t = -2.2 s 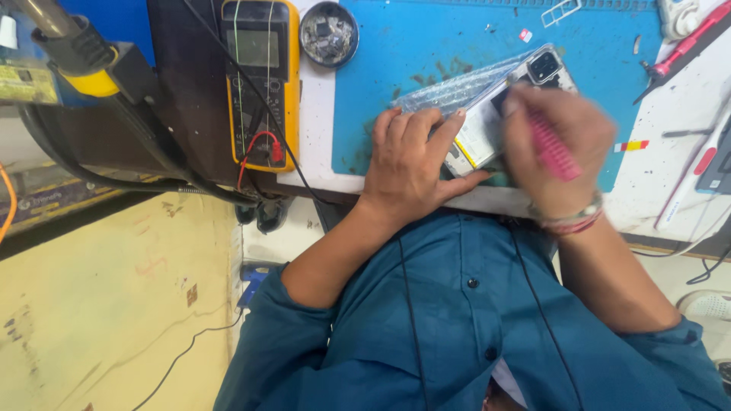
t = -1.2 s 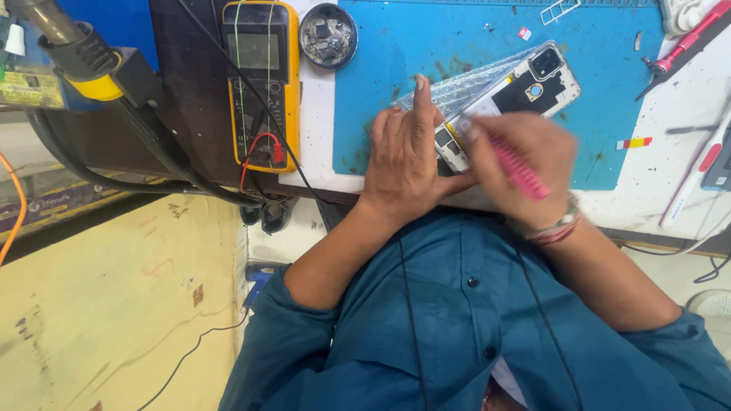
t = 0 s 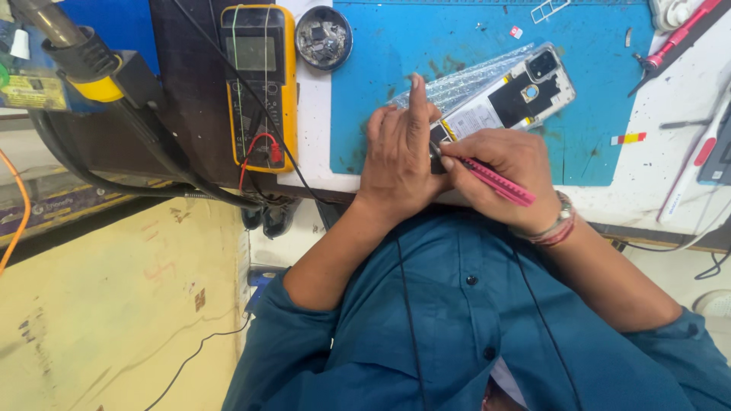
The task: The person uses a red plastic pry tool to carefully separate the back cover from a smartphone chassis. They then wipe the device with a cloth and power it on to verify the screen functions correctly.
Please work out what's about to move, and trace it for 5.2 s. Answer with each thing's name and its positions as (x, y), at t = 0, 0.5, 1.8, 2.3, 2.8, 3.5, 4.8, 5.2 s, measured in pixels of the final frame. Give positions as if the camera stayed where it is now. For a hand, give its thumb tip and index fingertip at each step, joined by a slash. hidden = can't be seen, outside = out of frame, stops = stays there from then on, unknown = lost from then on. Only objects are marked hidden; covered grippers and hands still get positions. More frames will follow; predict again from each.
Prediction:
smartphone with exposed back: (503, 108) (507, 120) (507, 115) (507, 110) (510, 112) (516, 111) (512, 117) (511, 122)
pink utility knife: (489, 177) (511, 169) (565, 124) (558, 126) (554, 127) (561, 128) (557, 141) (556, 145)
left hand: (468, 165)/(411, 80) (467, 171)/(425, 81) (452, 157)/(435, 67) (449, 155)/(439, 68) (450, 157)/(444, 77) (448, 156)/(445, 74) (448, 159)/(444, 87) (448, 160)/(444, 89)
right hand: (447, 161)/(447, 149) (462, 162)/(458, 146) (465, 125)/(448, 112) (462, 134)/(447, 121) (458, 142)/(444, 127) (465, 136)/(451, 119) (466, 151)/(449, 134) (462, 150)/(444, 134)

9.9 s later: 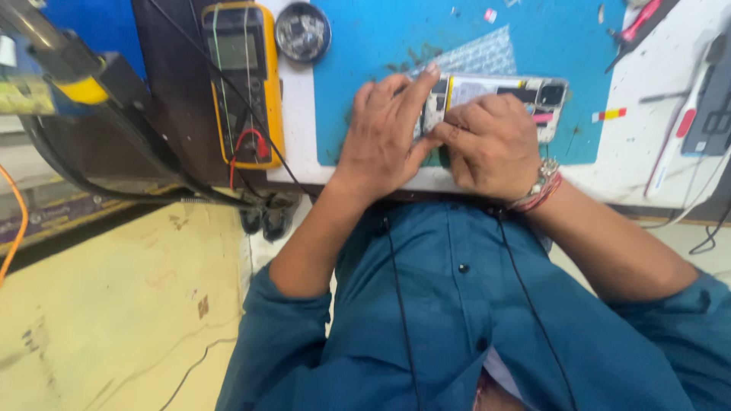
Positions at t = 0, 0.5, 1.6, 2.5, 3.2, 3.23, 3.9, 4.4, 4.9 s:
smartphone with exposed back: (495, 105) (495, 106) (480, 102) stops
pink utility knife: (540, 118) (541, 116) (526, 110) (528, 109) (525, 99) (526, 103) stops
left hand: (438, 144)/(430, 73) (436, 144)/(431, 73) (426, 133)/(422, 57) (429, 131)/(423, 55) (424, 127)/(422, 56) (425, 128)/(422, 56) (424, 131)/(423, 62) stops
right hand: (453, 144)/(432, 134) (454, 148)/(432, 134) (435, 121)/(425, 111) (446, 124)/(425, 111) (443, 130)/(421, 121) stops

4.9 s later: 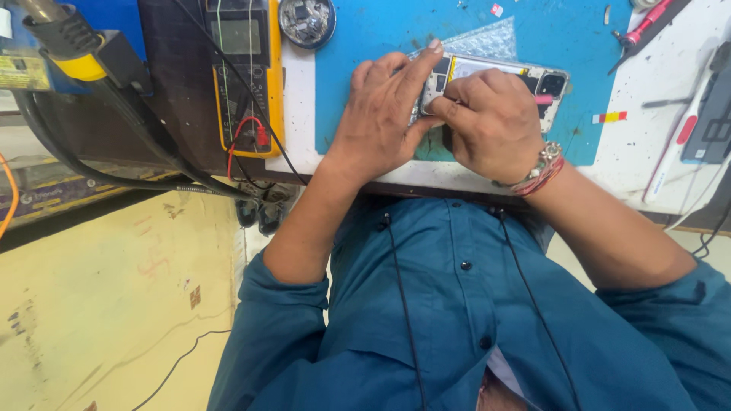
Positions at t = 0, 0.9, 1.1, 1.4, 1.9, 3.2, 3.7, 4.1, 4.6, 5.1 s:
smartphone with exposed back: (495, 92) (495, 92) (493, 94) (495, 93) (496, 93) (496, 114) (452, 133) (464, 162) (484, 192) (485, 192)
pink utility knife: (541, 99) (554, 110) (552, 113) (552, 106) (655, 61) (603, 55) stops
left hand: (433, 122)/(433, 48) (432, 124)/(432, 45) (430, 123)/(431, 46) (432, 124)/(432, 48) (439, 126)/(437, 87) (425, 116)/(402, 75) (444, 109)/(483, 78) (471, 137)/(499, 106) (500, 169)/(520, 158) (508, 171)/(522, 159)
right hand: (454, 119)/(434, 111) (437, 113)/(430, 105) (440, 107)/(433, 100) (439, 113)/(430, 108) (526, 59)/(524, 27) (500, 100)/(516, 86) unknown

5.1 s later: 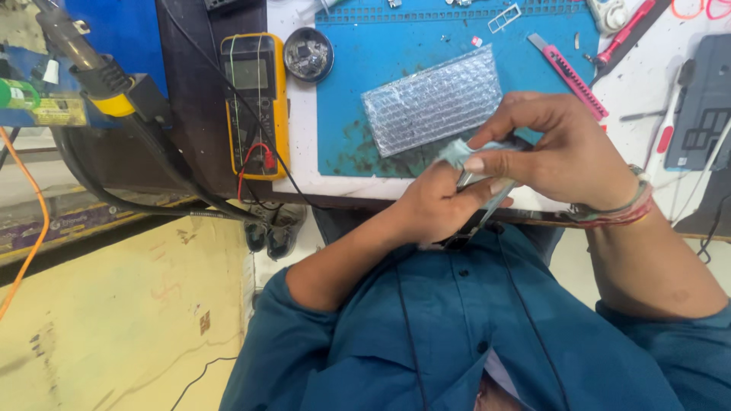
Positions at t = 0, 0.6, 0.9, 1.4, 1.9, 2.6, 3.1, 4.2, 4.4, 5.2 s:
light blue cloth: (471, 154) (472, 171) (487, 168) (506, 175) (497, 177) (503, 158) (507, 151) (498, 145) (538, 112) (477, 158)
left hand: (493, 186)/(506, 174) (502, 200)/(513, 191) (506, 195)/(517, 184) (506, 200)/(520, 191) (514, 205)/(520, 197) (514, 197)/(513, 200) (508, 199)/(506, 209) (505, 196)/(509, 197) (495, 179)/(511, 168) (502, 195)/(504, 198)
right hand: (480, 163)/(477, 147) (486, 156)/(491, 157) (508, 164)/(500, 152) (524, 167)/(515, 153) (509, 178)/(511, 173) (512, 160)/(508, 153) (518, 149)/(519, 155) (511, 126)/(526, 152) (563, 93)/(551, 116) (484, 159)/(483, 143)

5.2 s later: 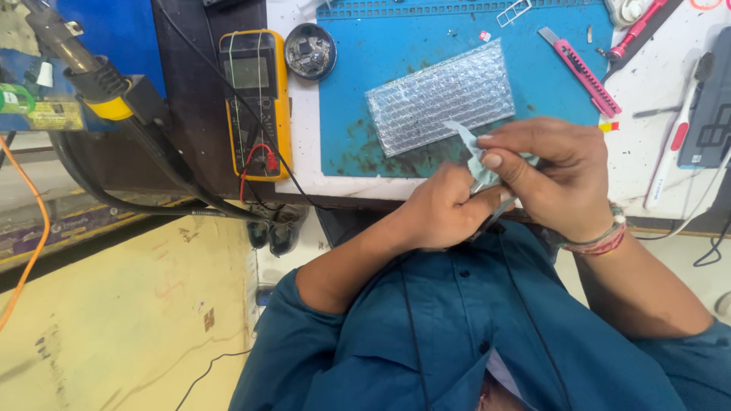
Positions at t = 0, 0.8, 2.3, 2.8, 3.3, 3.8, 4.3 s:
smartphone with exposed back: (480, 204) (486, 204) (502, 170) (500, 180) (499, 188) (503, 179) (481, 147)
light blue cloth: (481, 158) (486, 146) (539, 105) (552, 113) (531, 137) (656, 69) (652, 52)
left hand: (506, 194)/(507, 197) (511, 195)/(510, 192) (508, 172)/(510, 143) (500, 179)/(507, 145) (505, 192)/(504, 165) (508, 178)/(517, 146) (494, 143)/(489, 114)
right hand: (487, 158)/(487, 142) (512, 166)/(508, 151) (553, 110)/(544, 107) (550, 129)/(553, 123) (516, 132)/(519, 124) (701, 61)/(678, 46) (507, 177)/(499, 156)

